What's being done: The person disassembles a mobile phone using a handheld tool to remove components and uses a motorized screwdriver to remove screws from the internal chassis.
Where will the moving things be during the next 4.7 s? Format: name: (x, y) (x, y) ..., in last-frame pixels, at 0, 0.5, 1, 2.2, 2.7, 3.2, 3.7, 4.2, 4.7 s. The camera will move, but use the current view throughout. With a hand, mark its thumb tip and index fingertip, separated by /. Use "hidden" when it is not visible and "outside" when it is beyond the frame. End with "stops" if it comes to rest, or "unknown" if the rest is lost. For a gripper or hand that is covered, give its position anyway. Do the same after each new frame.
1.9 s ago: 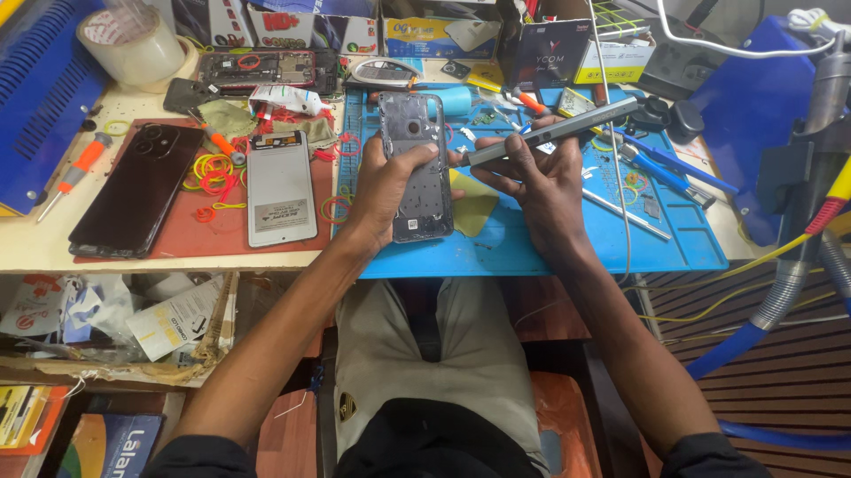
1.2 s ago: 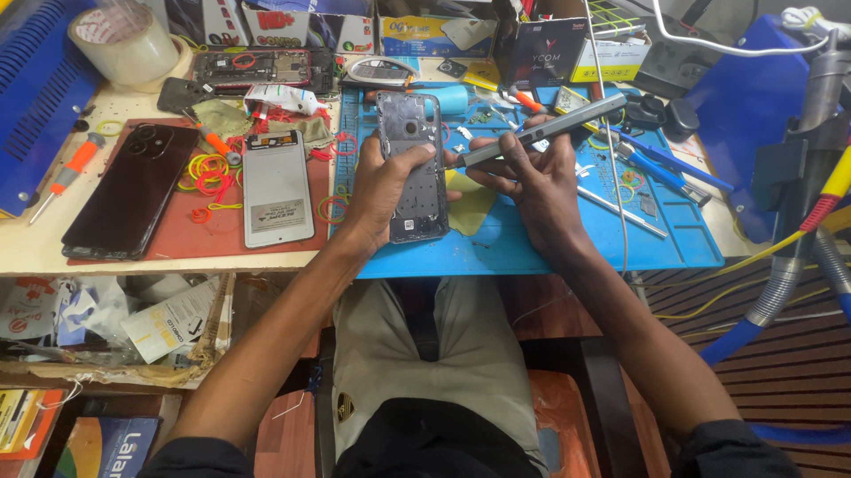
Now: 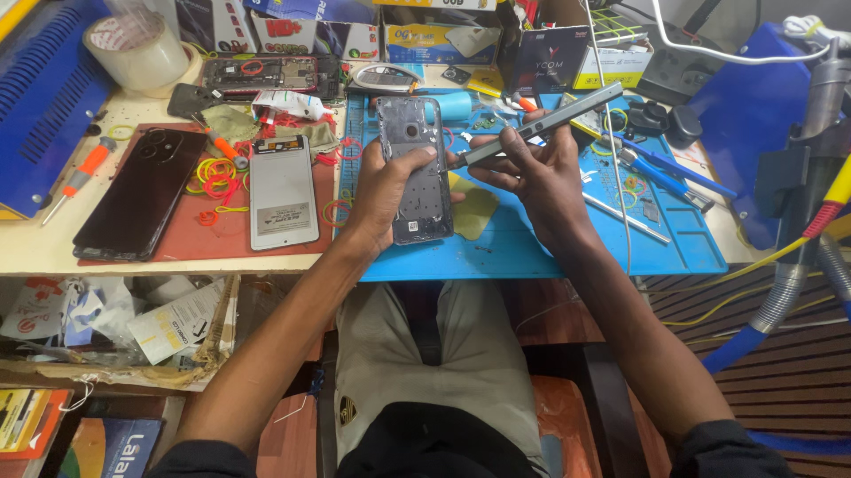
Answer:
right hand: (509, 132)/(523, 109) (512, 138)/(524, 127) (510, 138)/(525, 127) (509, 140)/(518, 139) (509, 141)/(517, 139) (507, 142)/(517, 138) (508, 142)/(518, 138) (507, 143)/(517, 139) (506, 145)/(514, 145)

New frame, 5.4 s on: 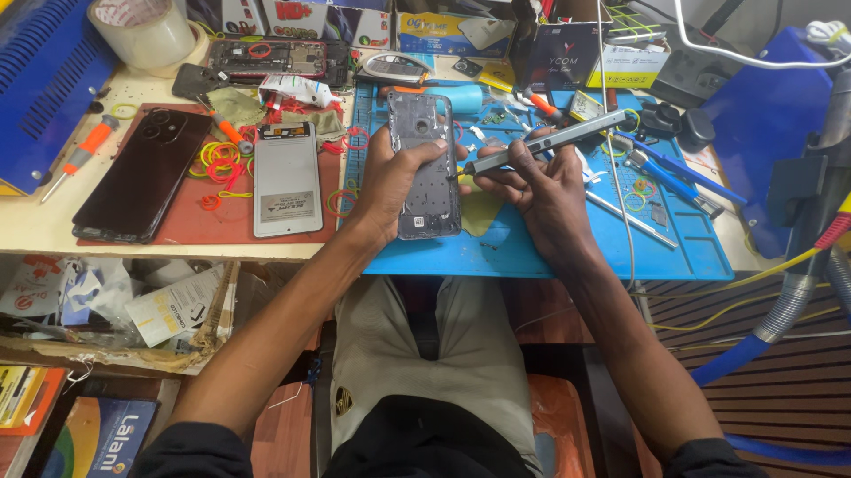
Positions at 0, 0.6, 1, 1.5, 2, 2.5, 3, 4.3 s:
right hand: (519, 143)/(526, 141) (519, 143)/(526, 143) (519, 144)/(525, 147) (519, 144)/(526, 144) (517, 145)/(524, 147) (517, 143)/(517, 148) (521, 144)/(510, 151) (511, 149)/(522, 144)

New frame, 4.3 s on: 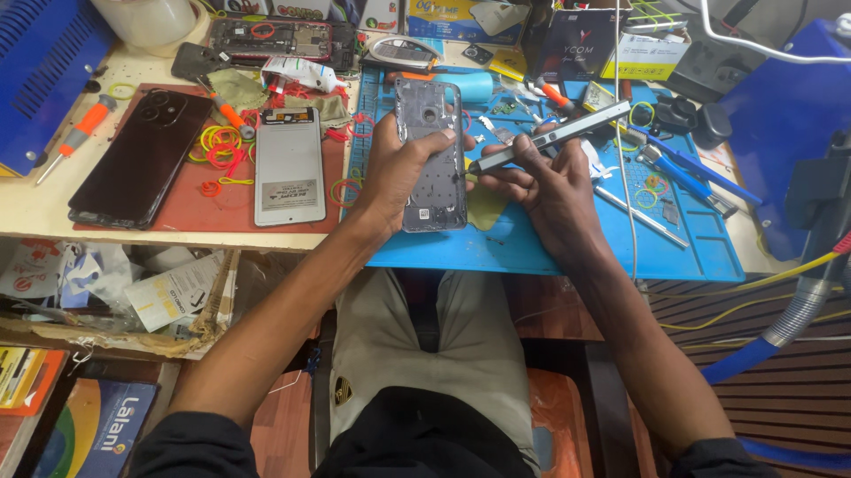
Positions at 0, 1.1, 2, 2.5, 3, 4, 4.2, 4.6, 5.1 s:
dark grey phone back cover: (431, 155) (428, 151) (439, 190) stops
grey pen-shaped motorized screwdriver: (549, 137) (554, 139) (590, 130) (595, 131) (606, 121) (607, 135) (597, 144) (609, 173) (619, 172)
left hand: (448, 132)/(452, 117) (447, 127)/(451, 112) (489, 146)/(487, 136) (482, 168)/(491, 123) (497, 155)/(498, 144) (485, 158)/(489, 151) (490, 159)/(495, 151) (487, 162)/(468, 120) (484, 149)/(469, 111)
right hand: (524, 141)/(533, 136) (539, 133)/(532, 131) (557, 129)/(568, 117) (510, 156)/(561, 119) (541, 136)/(560, 121) (529, 141)/(558, 136) (521, 146)/(541, 145) (496, 174)/(506, 159) (527, 151)/(538, 148)

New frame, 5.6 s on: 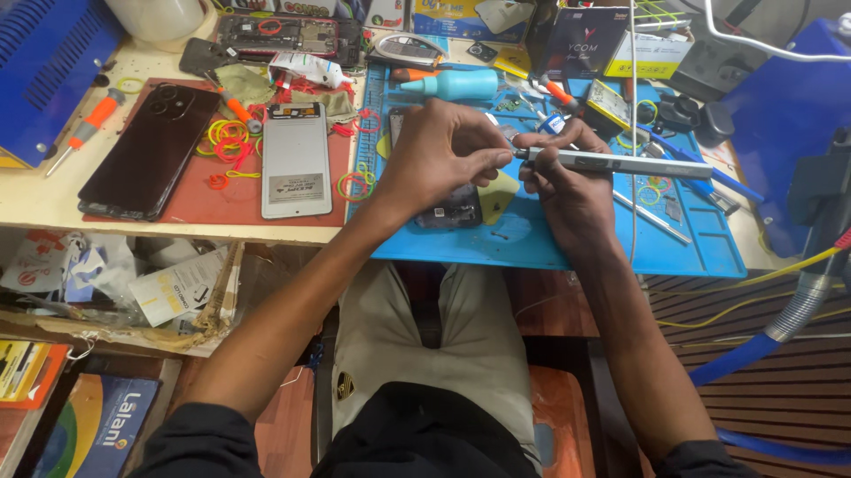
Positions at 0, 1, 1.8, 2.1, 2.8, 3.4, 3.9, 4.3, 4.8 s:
dark grey phone back cover: (447, 189) (447, 189) (468, 119) (473, 119) (469, 112) (467, 113) stops
grey pen-shaped motorized screwdriver: (613, 162) (581, 156) (612, 124) (617, 132) (617, 122) (617, 126) (612, 128) stops
left hand: (506, 155)/(507, 150) (455, 177)/(390, 66) (474, 113)/(483, 87) (480, 154)/(470, 81) (482, 151)/(476, 107) stops
right hand: (550, 150)/(554, 150) (525, 151)/(540, 143) (578, 126)/(576, 118) (572, 125)/(578, 120) (560, 127)/(583, 116) (558, 128)/(583, 119) (551, 131)/(575, 119) (592, 124)/(578, 113) (586, 127)/(578, 118)

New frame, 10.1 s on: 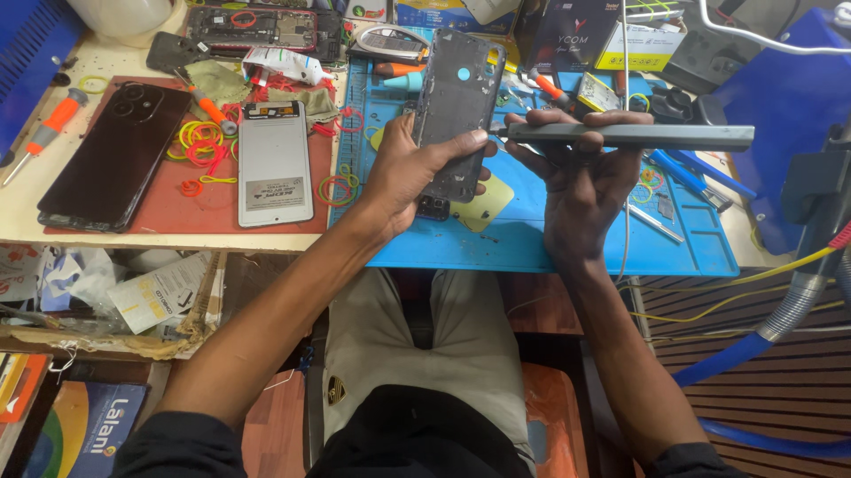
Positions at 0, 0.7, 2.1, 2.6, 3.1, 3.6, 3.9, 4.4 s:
dark grey phone back cover: (457, 116) (456, 118) (442, 152) (438, 161) stops
left hand: (480, 136)/(481, 128) (474, 139)/(478, 127) (375, 76)/(473, 88) (375, 79)/(471, 104) (373, 78)/(472, 99) (376, 78)/(474, 97) (377, 79)/(475, 97) (381, 79)/(481, 104)

